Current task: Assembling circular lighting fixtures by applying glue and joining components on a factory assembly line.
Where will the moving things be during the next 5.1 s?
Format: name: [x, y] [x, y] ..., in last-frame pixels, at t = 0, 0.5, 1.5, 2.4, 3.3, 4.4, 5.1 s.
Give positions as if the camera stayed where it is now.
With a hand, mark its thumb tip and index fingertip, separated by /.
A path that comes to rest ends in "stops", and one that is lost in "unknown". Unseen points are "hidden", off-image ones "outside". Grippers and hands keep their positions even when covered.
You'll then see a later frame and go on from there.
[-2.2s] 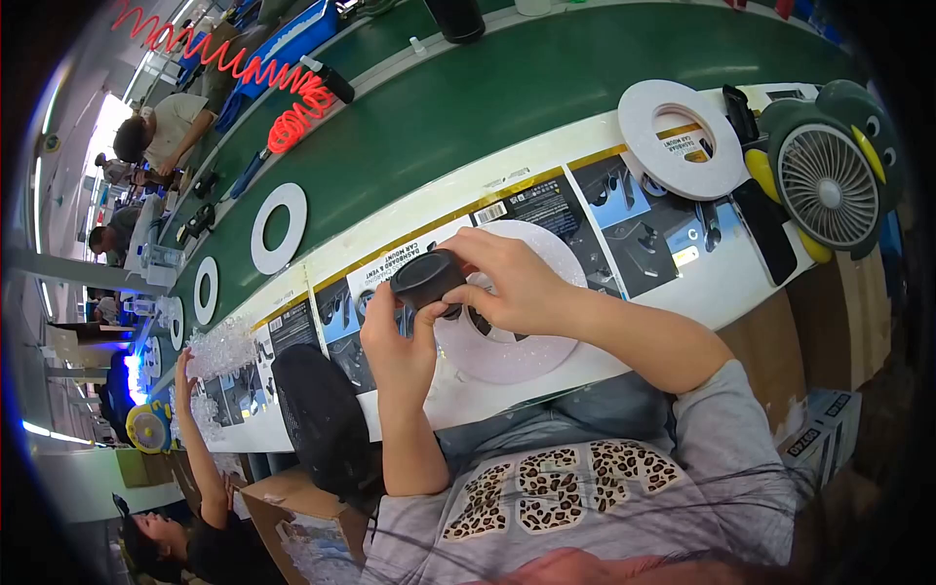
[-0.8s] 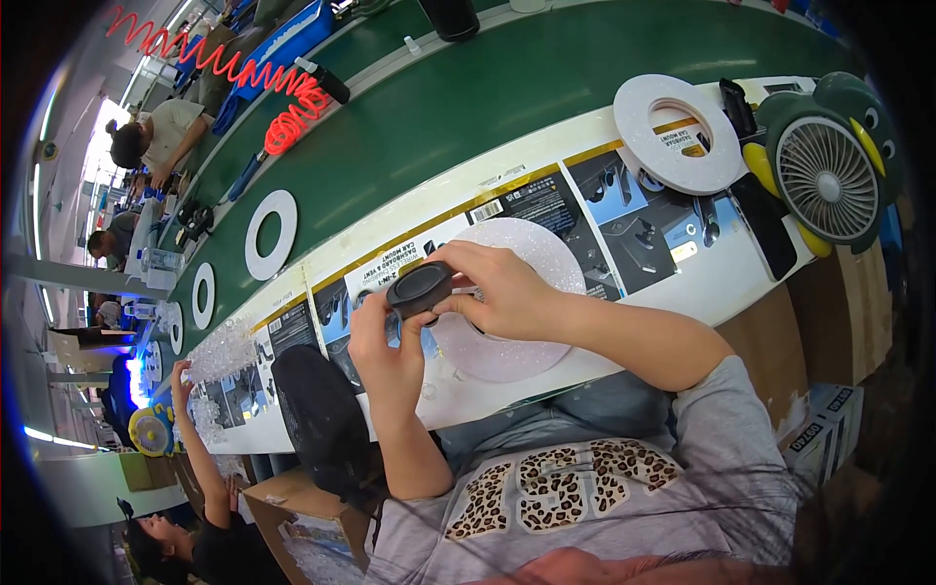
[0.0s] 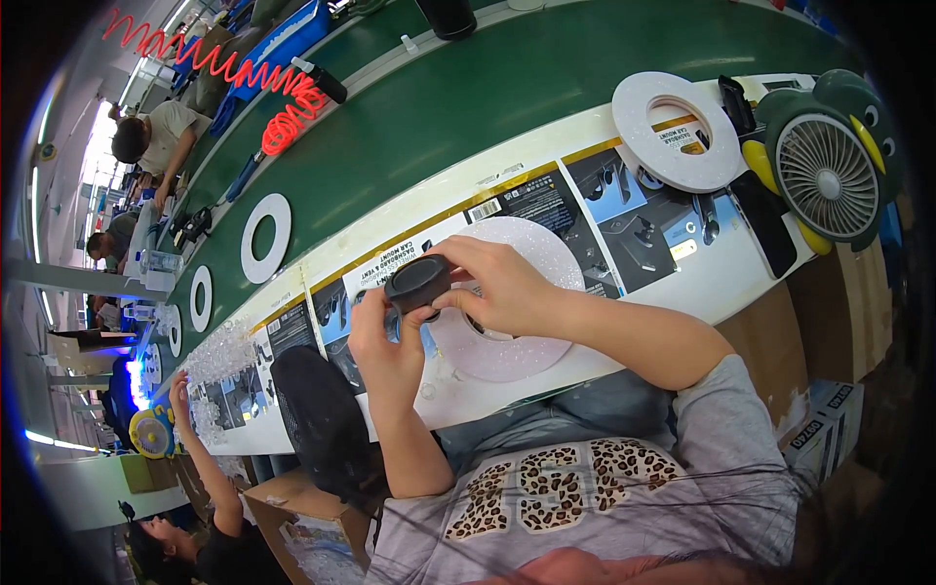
black glue bottle: [420, 284] [421, 280] [423, 275] [458, 217] [471, 299] [479, 301] [481, 296]
left hand: [424, 304]/[400, 296] [423, 296]/[401, 286] [422, 291]/[403, 284] [333, 255]/[337, 243] [373, 249]/[371, 240] stops

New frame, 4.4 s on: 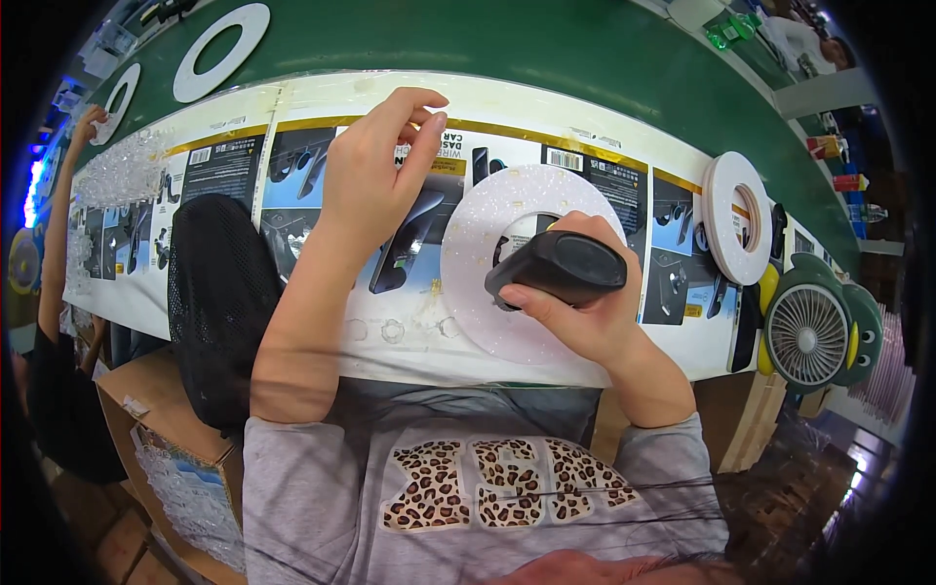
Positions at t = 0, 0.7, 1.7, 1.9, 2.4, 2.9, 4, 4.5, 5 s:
black glue bottle: [559, 269] [579, 271] [573, 272] [570, 270] [564, 270] [563, 268] [539, 308] [534, 307] [532, 304]
right hand: [503, 304]/[535, 252] [518, 299]/[558, 252] [519, 294]/[550, 252] [520, 292]/[550, 253] [519, 293]/[547, 255] [517, 293]/[546, 256] [484, 345]/[515, 296] stops

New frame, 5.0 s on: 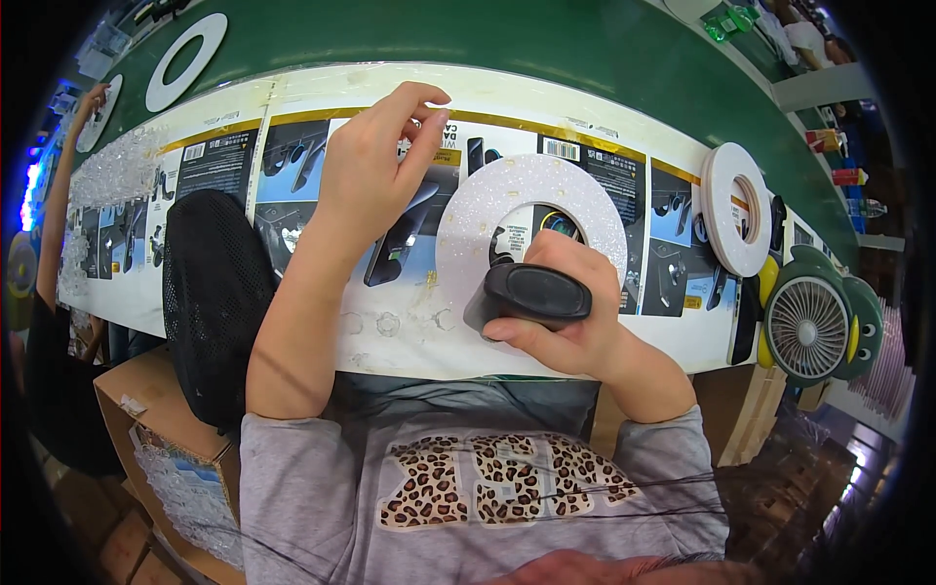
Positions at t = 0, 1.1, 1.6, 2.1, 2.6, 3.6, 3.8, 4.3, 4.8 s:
black glue bottle: [529, 295] [533, 293] [531, 295] [615, 209] [651, 146] [646, 155] [643, 159] [678, 163] [666, 153]
white glittery ring: [532, 252] [532, 252] [532, 252] [532, 252] [567, 273] outside stops
left hand: [443, 119]/[439, 102] [444, 120]/[440, 104] [446, 123]/[441, 107] [431, 110]/[428, 99] [509, 202]/[501, 144] [385, 81]/[365, 44] [405, 94]/[396, 59] [403, 98]/[400, 67] [404, 98]/[405, 66]
right hand: [478, 338]/[510, 293] [480, 339]/[519, 285] [480, 341]/[513, 286] [638, 185]/[620, 153] [690, 131]/[663, 136] [686, 131]/[652, 125] [681, 128]/[647, 121] [656, 148]/[659, 146] [646, 138]/[648, 138]

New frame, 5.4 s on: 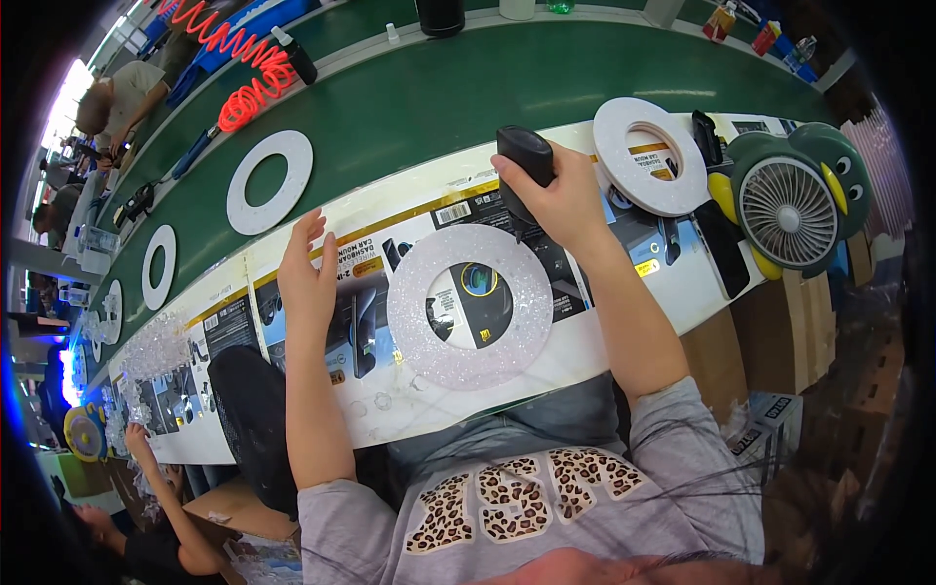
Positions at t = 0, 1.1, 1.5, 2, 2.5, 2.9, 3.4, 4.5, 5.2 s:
black glue bottle: [524, 165] [505, 184] [513, 182] [502, 194] [503, 195] [506, 193] [526, 166] [510, 180] [495, 191]
white glittery ring: [469, 307] [469, 307] [469, 307] [469, 307] [469, 307] [471, 307] [444, 296] [436, 288] [428, 279]
left hand: [328, 236]/[318, 213] [330, 236]/[320, 212] [331, 236]/[321, 212] [332, 236]/[322, 212] [335, 237]/[324, 212] [427, 281]/[430, 241] [406, 273]/[406, 227] [396, 267]/[394, 224] [385, 261]/[379, 222]
right hand: [493, 168]/[510, 162] [476, 183]/[488, 179] [481, 182]/[495, 177] [475, 194]/[495, 192] [475, 194]/[496, 195] [477, 192]/[496, 192] [495, 163]/[509, 159] [481, 178]/[494, 170] [466, 190]/[477, 188]

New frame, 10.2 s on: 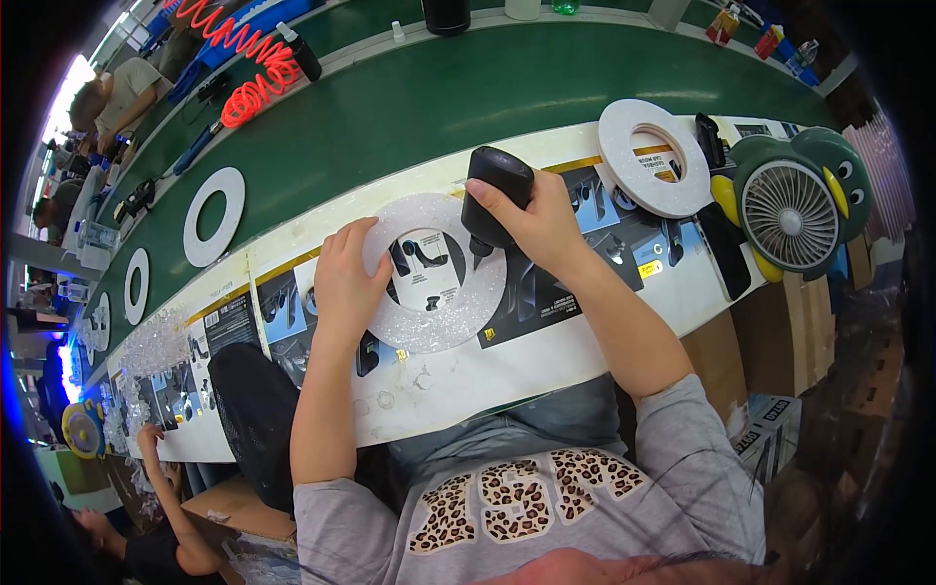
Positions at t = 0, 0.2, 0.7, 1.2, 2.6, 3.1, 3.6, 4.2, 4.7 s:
black glue bottle: [496, 195] [495, 195] [485, 210] hidden [468, 234] [459, 248] stops
right hand: [469, 191]/[480, 192] [469, 191]/[480, 193] [459, 208]/[465, 206] unknown

